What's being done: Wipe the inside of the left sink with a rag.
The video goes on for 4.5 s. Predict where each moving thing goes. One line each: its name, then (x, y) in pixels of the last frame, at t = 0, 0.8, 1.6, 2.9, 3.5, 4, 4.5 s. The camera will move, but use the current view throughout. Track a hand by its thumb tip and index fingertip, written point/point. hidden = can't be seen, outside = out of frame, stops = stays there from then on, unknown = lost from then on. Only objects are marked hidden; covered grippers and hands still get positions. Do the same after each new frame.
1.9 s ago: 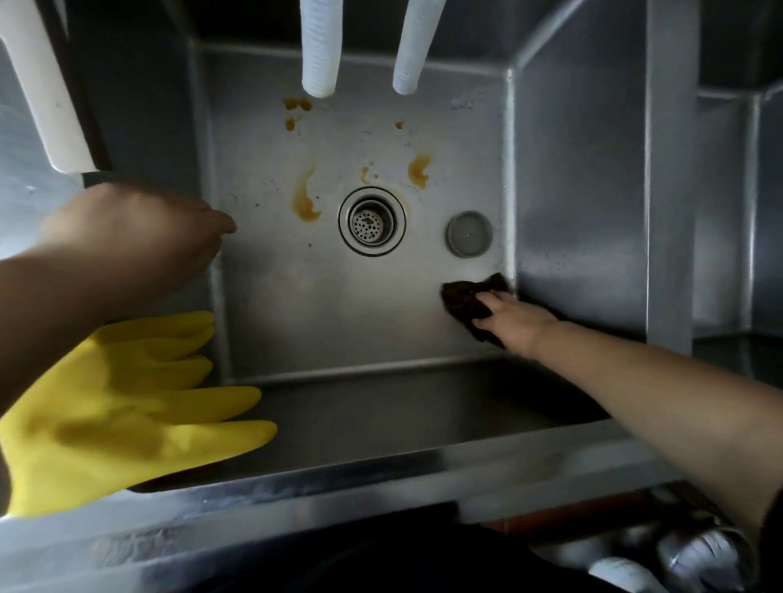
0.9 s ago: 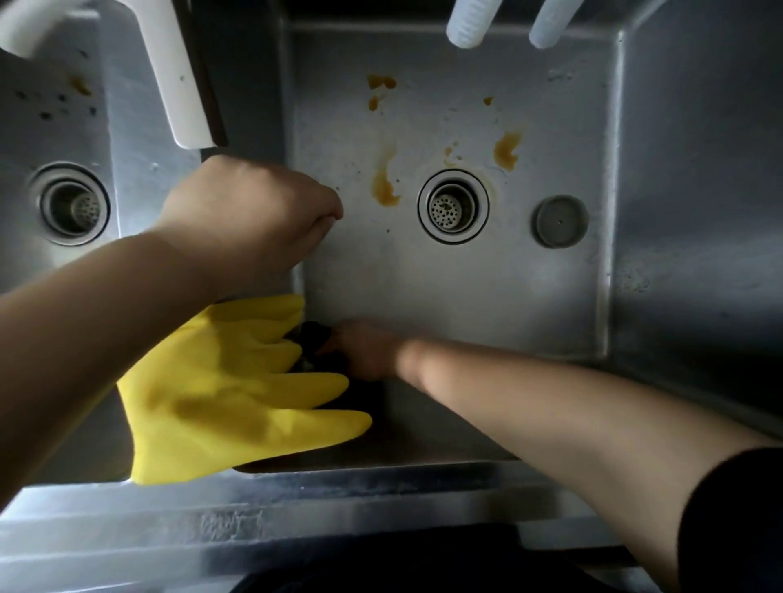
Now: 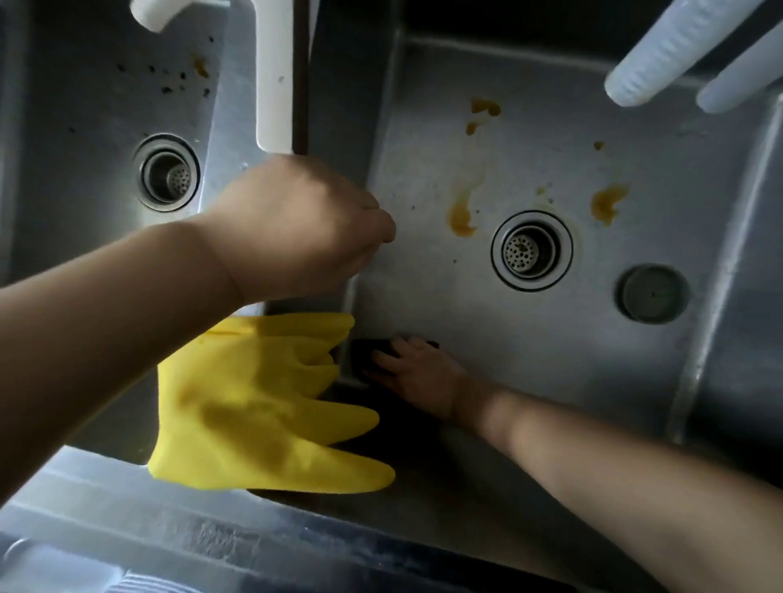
dark brown rag: (377, 357) (402, 162) (468, 153) (373, 351) (446, 235) (488, 305) (487, 146)
left hand: (370, 230)/(362, 235) (378, 226)/(364, 236) (378, 227)/(363, 238) (382, 228)/(372, 231) (381, 233)/(372, 234) (417, 248)/(424, 234) (385, 248)/(391, 213)
right hand: (389, 390)/(369, 379) (405, 196)/(397, 160) (496, 189)/(471, 152) (392, 364)/(369, 361) (464, 264)/(445, 243) (534, 352)/(493, 313) (503, 173)/(486, 147)

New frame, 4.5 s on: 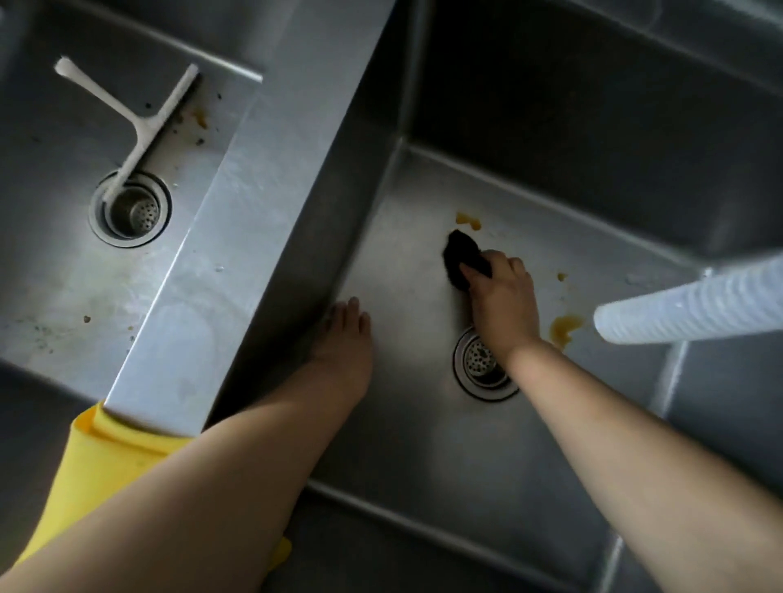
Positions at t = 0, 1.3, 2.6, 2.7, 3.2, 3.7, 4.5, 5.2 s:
dark brown rag: (465, 259) (442, 183) (412, 160) (416, 164) (610, 234) (529, 281) (669, 294) (656, 314)
left hand: (350, 340)/(363, 302) (347, 342)/(364, 301) (392, 320)/(396, 284) (391, 319)/(395, 283) (388, 321)/(394, 286) (390, 344)/(404, 292) (429, 392)/(434, 310) (433, 386)/(438, 312)
right hand: (476, 287)/(463, 259) (454, 218)/(448, 170) (393, 200)/(389, 162) (410, 197)/(402, 162) (600, 281)/(609, 259) (531, 316)/(523, 276) (669, 322)/(669, 284) (657, 339)/(665, 294)

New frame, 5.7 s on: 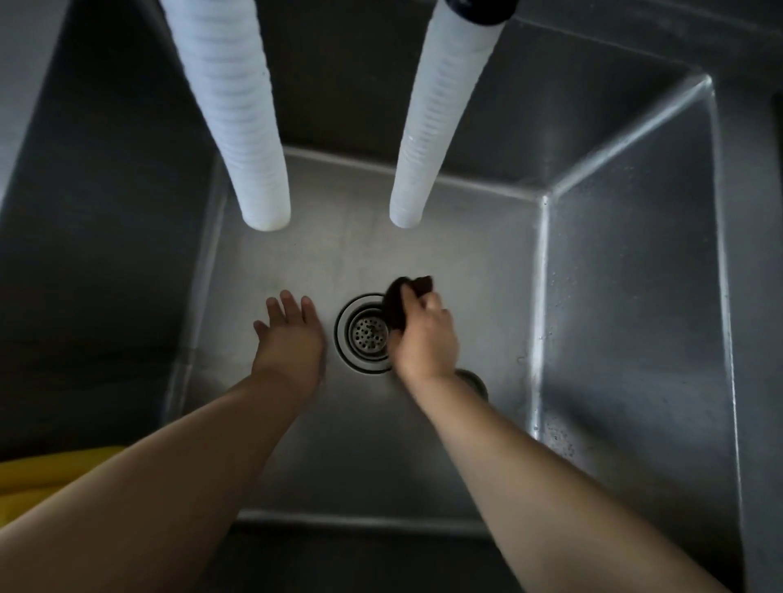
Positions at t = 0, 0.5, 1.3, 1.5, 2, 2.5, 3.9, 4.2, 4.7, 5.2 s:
dark brown rag: (405, 298) (477, 217) (469, 288) (480, 332) (502, 301) (399, 391) (243, 401) (363, 420) (391, 316) (378, 341)
round gray drain cover: (471, 386) (471, 386) (471, 386) (471, 386) (471, 386) (337, 352) (246, 275) (265, 284) (283, 315) (288, 316)
left hand: (309, 360)/(300, 295) (313, 372)/(301, 296) (311, 369)/(303, 301) (386, 384)/(394, 356) (431, 380)/(425, 376) (307, 335)/(300, 331) (233, 272)/(224, 285) (247, 279)/(239, 288) (264, 311)/(258, 320) (266, 313)/(262, 318)
right hand: (397, 328)/(405, 282) (470, 236)/(481, 209) (488, 310)/(454, 275) (495, 358)/(465, 321) (513, 329)/(502, 295) (398, 395)/(403, 360) (250, 430)/(218, 405) (375, 446)/(350, 418) (374, 358)/(368, 334) (380, 347)/(363, 323)

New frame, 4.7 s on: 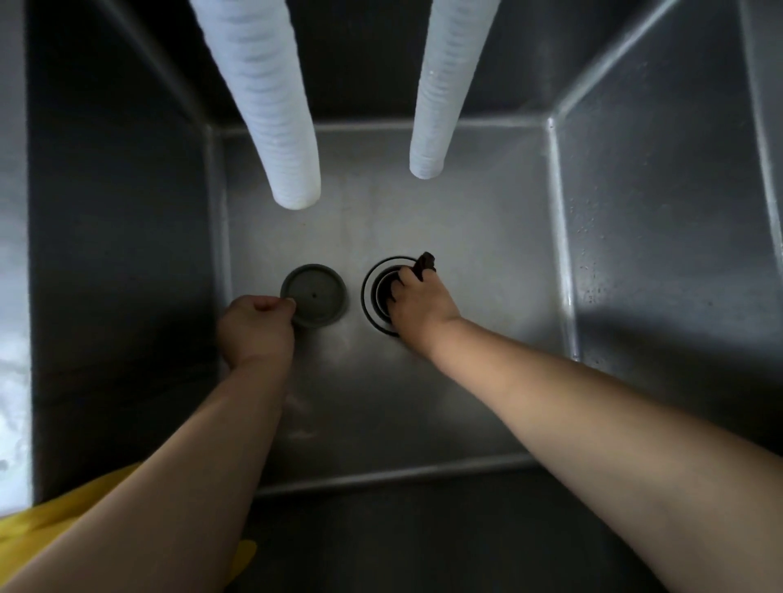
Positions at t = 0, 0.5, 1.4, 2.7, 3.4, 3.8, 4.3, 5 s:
dark brown rag: (414, 275) (406, 303) (434, 297) (406, 278) (420, 261) (404, 295) (432, 311) (418, 349)
left hand: (291, 295)/(289, 304) (294, 296)/(291, 302) (297, 307)/(272, 303) (369, 323)/(383, 303) (369, 340)/(378, 323) (375, 323)/(390, 294) (375, 324)/(390, 297) (326, 324)/(281, 284)
right hand: (405, 319)/(394, 297) (409, 308)/(387, 288) (448, 293)/(428, 272) (395, 311)/(386, 297) (438, 269)/(422, 258) (414, 317)/(400, 305) (449, 330)/(424, 295) (426, 365)/(411, 326)

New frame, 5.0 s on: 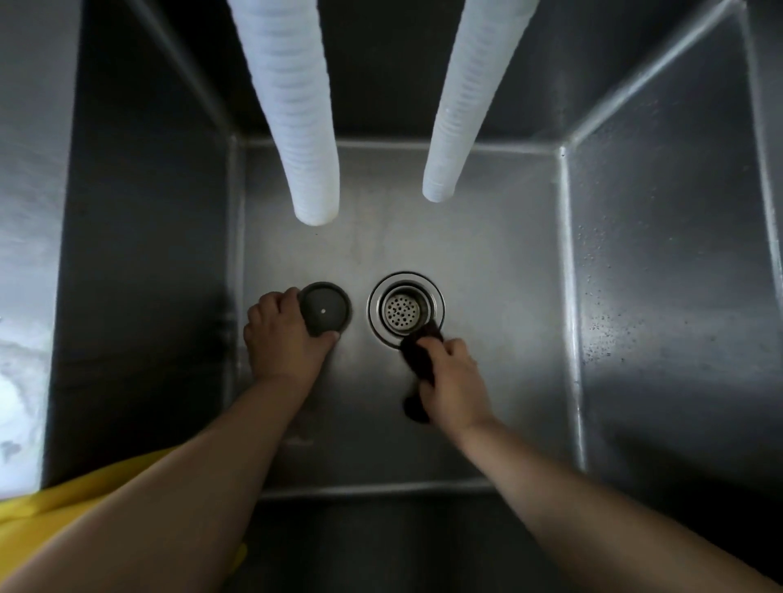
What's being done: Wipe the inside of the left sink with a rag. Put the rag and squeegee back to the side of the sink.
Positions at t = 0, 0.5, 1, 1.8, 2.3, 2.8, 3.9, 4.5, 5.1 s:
dark brown rag: (420, 364) (422, 403) (514, 387) (529, 318) (572, 285) (520, 503) hidden hidden hidden
round gray drain cover: (323, 311) (337, 320) (404, 305) stops
left hand: (331, 334)/(291, 291) (319, 317)/(314, 313) (374, 300)/(369, 297) (378, 304)/(375, 309) (357, 327)/(364, 330) (317, 370)/(326, 375) (31, 583)/outside unknown
right hand: (427, 380)/(415, 341) (424, 419)/(389, 393) (507, 389)/(470, 374) (517, 332)/(490, 316) (543, 299)/(525, 279) (488, 466)/(480, 461) (611, 425)/(548, 380) unknown

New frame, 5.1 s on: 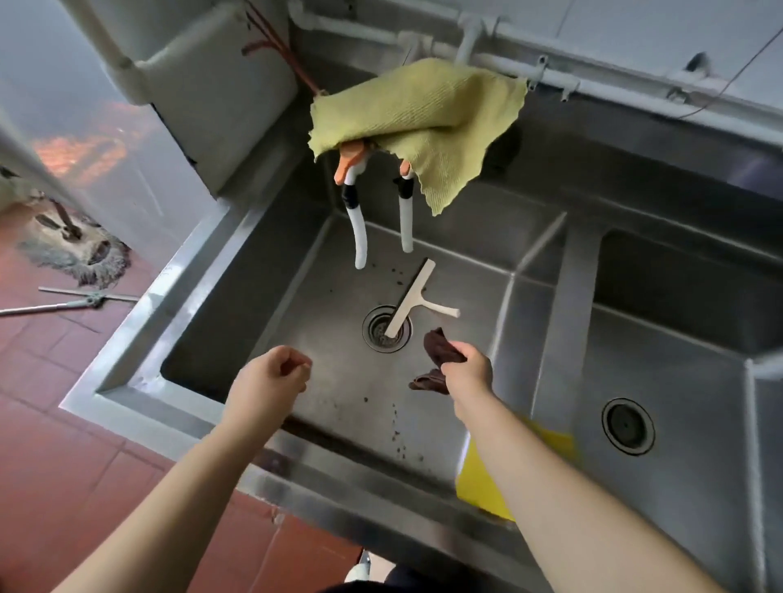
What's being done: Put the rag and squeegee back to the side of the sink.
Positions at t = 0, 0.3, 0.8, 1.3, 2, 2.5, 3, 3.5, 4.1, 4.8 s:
dark brown rag: (437, 362) (414, 325) (401, 294) (401, 294) (401, 294) (407, 344) (449, 341) (470, 358) stops
white squeegee: (414, 297) (414, 297) (414, 297) (421, 297) (361, 300) (337, 323) (390, 318) (536, 293) (575, 314) (573, 311)
left hand: (306, 363)/(310, 368) (308, 330)/(317, 328) (336, 314)/(343, 317) (347, 318)/(354, 321) (371, 321)/(370, 318) (341, 317)/(343, 314) (383, 314)/(385, 310) (495, 289)/(499, 286) (516, 308)/(521, 292) (415, 321)/(419, 304)
right hand: (436, 358)/(438, 344) (431, 360)/(427, 337) (444, 315)/(462, 302) (459, 315)/(456, 314) (378, 312)/(380, 314) (408, 372)/(405, 341) (437, 344)/(439, 342) (531, 319)/(540, 306) (564, 331)/(594, 323) (450, 316)/(453, 303)

